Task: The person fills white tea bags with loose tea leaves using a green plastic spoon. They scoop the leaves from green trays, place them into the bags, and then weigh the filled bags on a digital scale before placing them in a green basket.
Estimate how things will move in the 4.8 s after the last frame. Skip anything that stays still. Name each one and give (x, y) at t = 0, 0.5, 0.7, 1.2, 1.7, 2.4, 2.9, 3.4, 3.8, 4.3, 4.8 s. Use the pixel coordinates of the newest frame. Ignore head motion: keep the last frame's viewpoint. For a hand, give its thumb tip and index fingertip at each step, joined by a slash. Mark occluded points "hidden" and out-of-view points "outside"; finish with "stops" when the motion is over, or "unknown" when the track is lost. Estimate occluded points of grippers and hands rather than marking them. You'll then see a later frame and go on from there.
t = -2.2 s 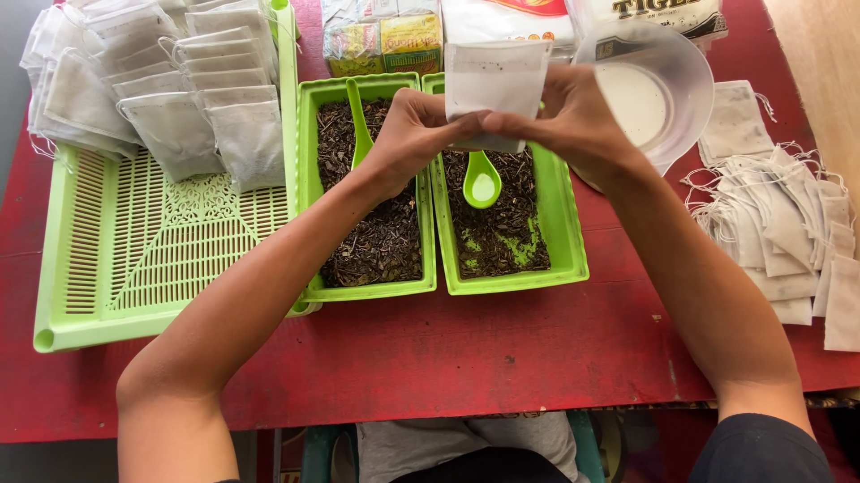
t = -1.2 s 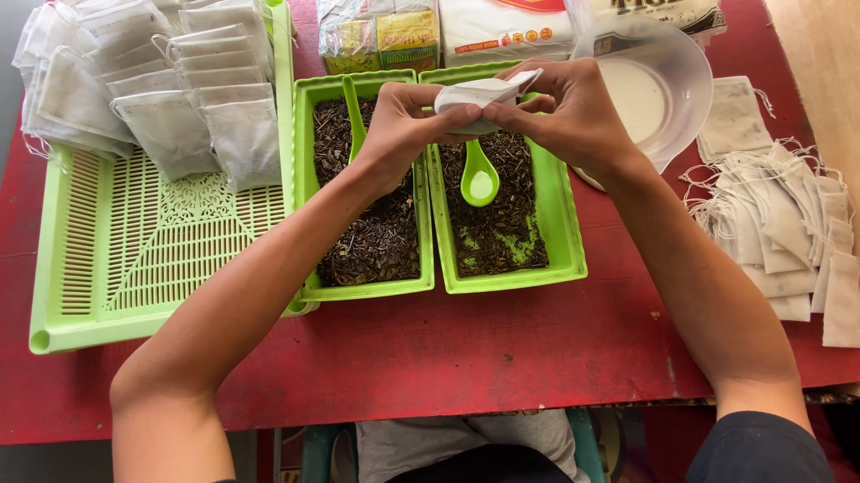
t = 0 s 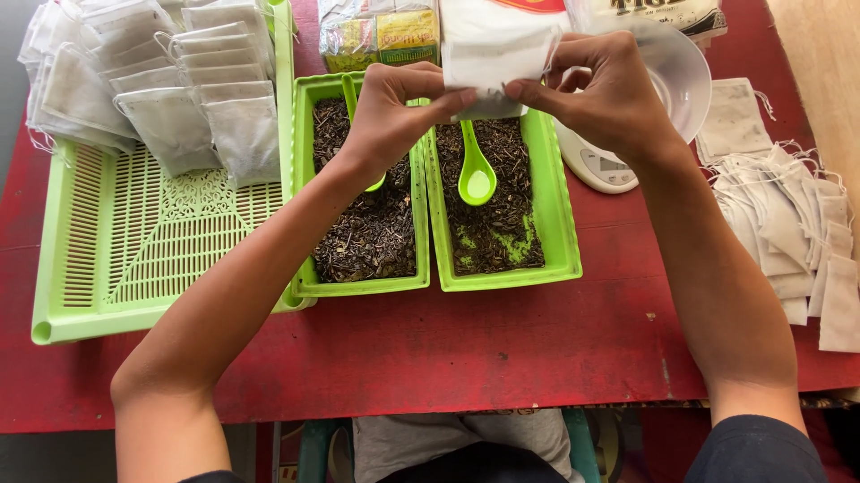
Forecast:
white filled tea bag: (492, 70) (587, 106) (657, 95) (735, 57) (686, 60) (660, 85) stops
left hand: (474, 100)/(473, 93) (502, 100)/(517, 81) (563, 81)/(571, 68) (625, 69)/(611, 75) (600, 86)/(591, 81) (577, 94)/(616, 53) (570, 76)/(609, 50) (607, 92)/(613, 76) (613, 83)/(614, 75) (616, 85)/(617, 65) (611, 85)/(606, 52)
right hand: (507, 87)/(541, 100) (595, 106)/(570, 96) (644, 78)/(627, 80) (691, 53)/(687, 67) (653, 57)/(657, 32) (648, 104)/(650, 67) (692, 99)/(704, 44) (693, 94)/(713, 43) (735, 103)/(717, 52) (627, 189)/(685, 62) (621, 179)/(687, 59)

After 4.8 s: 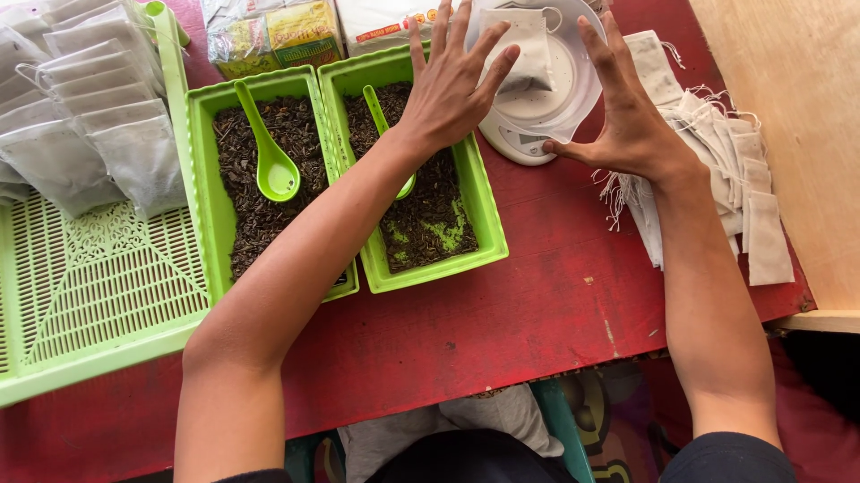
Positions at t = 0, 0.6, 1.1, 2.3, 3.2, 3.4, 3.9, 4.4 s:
white filled tea bag: (519, 51) (519, 51) (519, 51) (519, 51) (519, 51) (519, 51) (541, 68) (554, 34)
left hand: (514, 57)/(509, 24) (515, 59)/(512, 28) (515, 59)/(512, 32) (514, 61)/(510, 15) (530, 106)/(519, 99) (519, 89)/(501, 92) (513, 72)/(505, 46) (529, 63)/(526, 53)
right hand: (543, 152)/(579, 21) (538, 147)/outside (537, 145)/outside (540, 148)/(613, 4) (621, 57)/(618, 18) (571, 80)/(578, 79) (548, 114)/(547, 94) (567, 84)/(604, 48)

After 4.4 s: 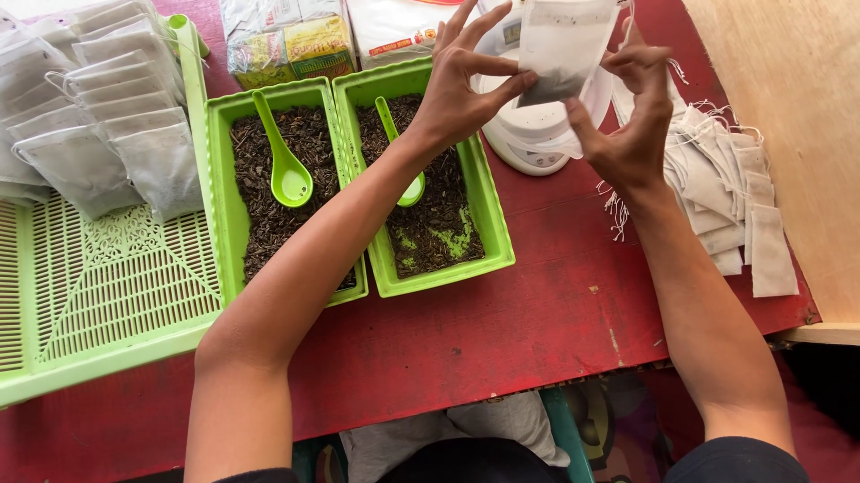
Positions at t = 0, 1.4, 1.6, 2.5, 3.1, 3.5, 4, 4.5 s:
white filled tea bag: (562, 51) (539, 96) (538, 110) (538, 95) (547, 84) (531, 55) stops
clear plastic bowl: (548, 85) (548, 85) (548, 85) (548, 85) (548, 85) (548, 85) (549, 74) (551, 67)
left hand: (536, 77)/(533, 68) (536, 115)/(524, 108) (522, 89)/(539, 75) (498, 80)/(525, 58) (530, 79)/(513, 90) (517, 68)/(492, 33) (513, 67)/(499, 49) (512, 63)/(501, 49)
right hand: (573, 98)/(609, 64) (544, 114)/(559, 122) (571, 103)/(563, 79) (571, 103)/(562, 91) (585, 76)/(618, 19) (593, 97)/(588, 54) (604, 76)/(597, 47) (605, 82)/(612, 39)

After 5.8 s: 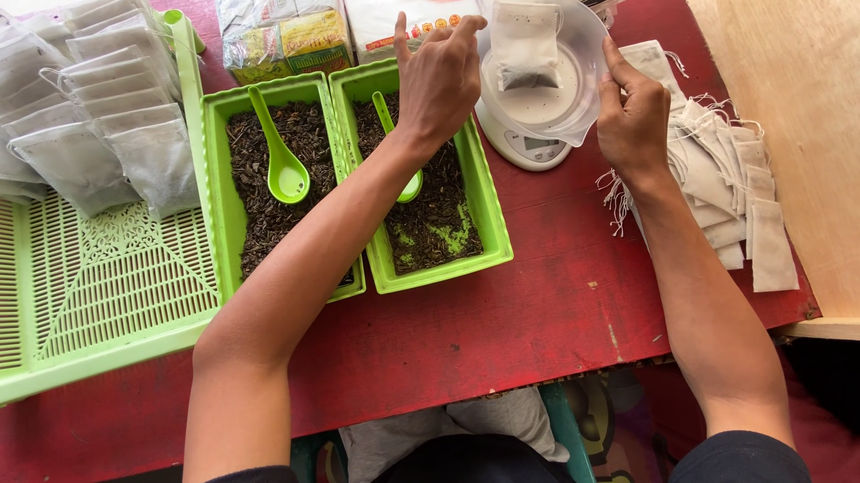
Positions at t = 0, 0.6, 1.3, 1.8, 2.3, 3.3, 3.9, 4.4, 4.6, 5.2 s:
clear plastic bowl: (544, 67) (545, 63) (543, 67) (544, 68) (551, 43) (553, 61) (546, 65) stops
left hand: (471, 48)/(485, 28) (495, 50)/(493, 46) (498, 47)/outside (498, 44)/(500, 4) (480, 15)/outside (483, 52)/outside (473, 62)/outside (497, 54)/(509, 13) (523, 73)/(518, 44) (521, 82)/(527, 72)
right hand: (604, 77)/(608, 40) (606, 74)/(610, 35) (604, 75)/(611, 37) (602, 76)/(611, 34) (631, 42)/(638, 7) (610, 85)/(621, 23) (602, 91)/(613, 23) (584, 91)/(618, 9) (587, 65)/(584, 41) (534, 40)/(540, 28)

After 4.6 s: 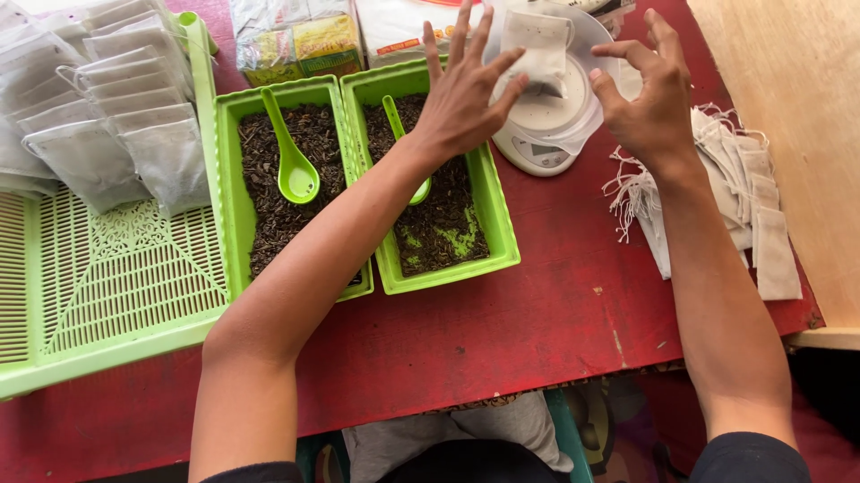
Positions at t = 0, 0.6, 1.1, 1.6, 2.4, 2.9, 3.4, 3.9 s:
white filled tea bag: (535, 54) (535, 63) (537, 58) (545, 74) (546, 69) stops
left hand: (533, 81)/(528, 53) (531, 90)/(536, 79) (540, 78)/(530, 78) (512, 75)/(524, 60) (510, 68)/(518, 62) (509, 73)/(515, 68) (514, 77)/(513, 72) (509, 68)/(516, 62)
right hand: (596, 74)/(593, 50) (543, 49)/(550, 37) (545, 45)/(552, 27) (569, 71)/(556, 49) (606, 44)/(588, 5) (601, 44)/(590, 6) (594, 41)/(583, 7) (595, 51)/outside

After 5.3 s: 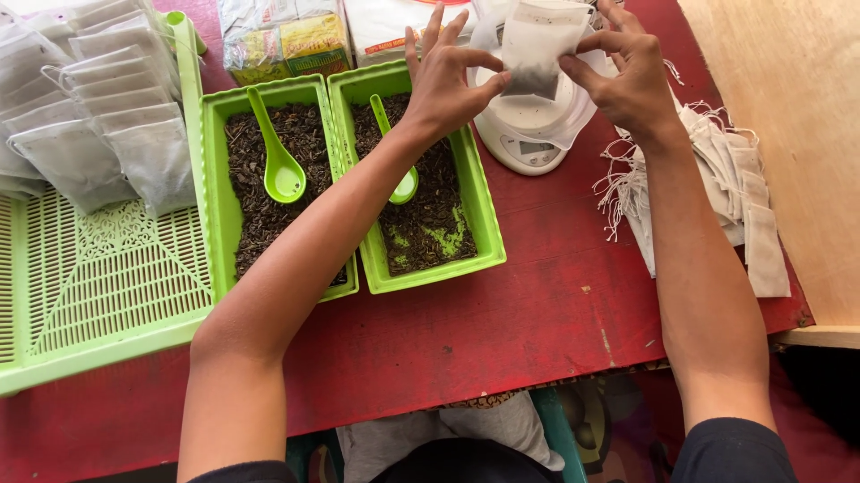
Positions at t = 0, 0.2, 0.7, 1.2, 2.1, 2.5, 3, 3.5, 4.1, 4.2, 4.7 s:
white filled tea bag: (540, 50) (532, 55) (537, 78) (553, 68) (563, 62) (563, 35) (563, 41) (552, 52) (552, 39) (558, 36) (505, 44)
left hand: (514, 81)/(508, 72) (512, 76)/(501, 45) (486, 91)/(521, 56) (523, 64)/(526, 60) (524, 59)/(545, 34) (557, 39)/(527, 73) (560, 30)/(545, 58) (529, 44)/(522, 32) (534, 30)/(524, 25) (557, 49)/(534, 44) (504, 39)/(507, 46)
right hand: (561, 63)/(566, 48) (544, 67)/(554, 60) (527, 88)/(539, 65) (545, 72)/(552, 49) (558, 59)/(557, 43) (576, 19)/(575, 27) (552, 64)/(586, 29) (553, 72)/(563, 43) (567, 41)/(572, 39) (567, 32)/(581, 48) (521, 48)/(551, 43)

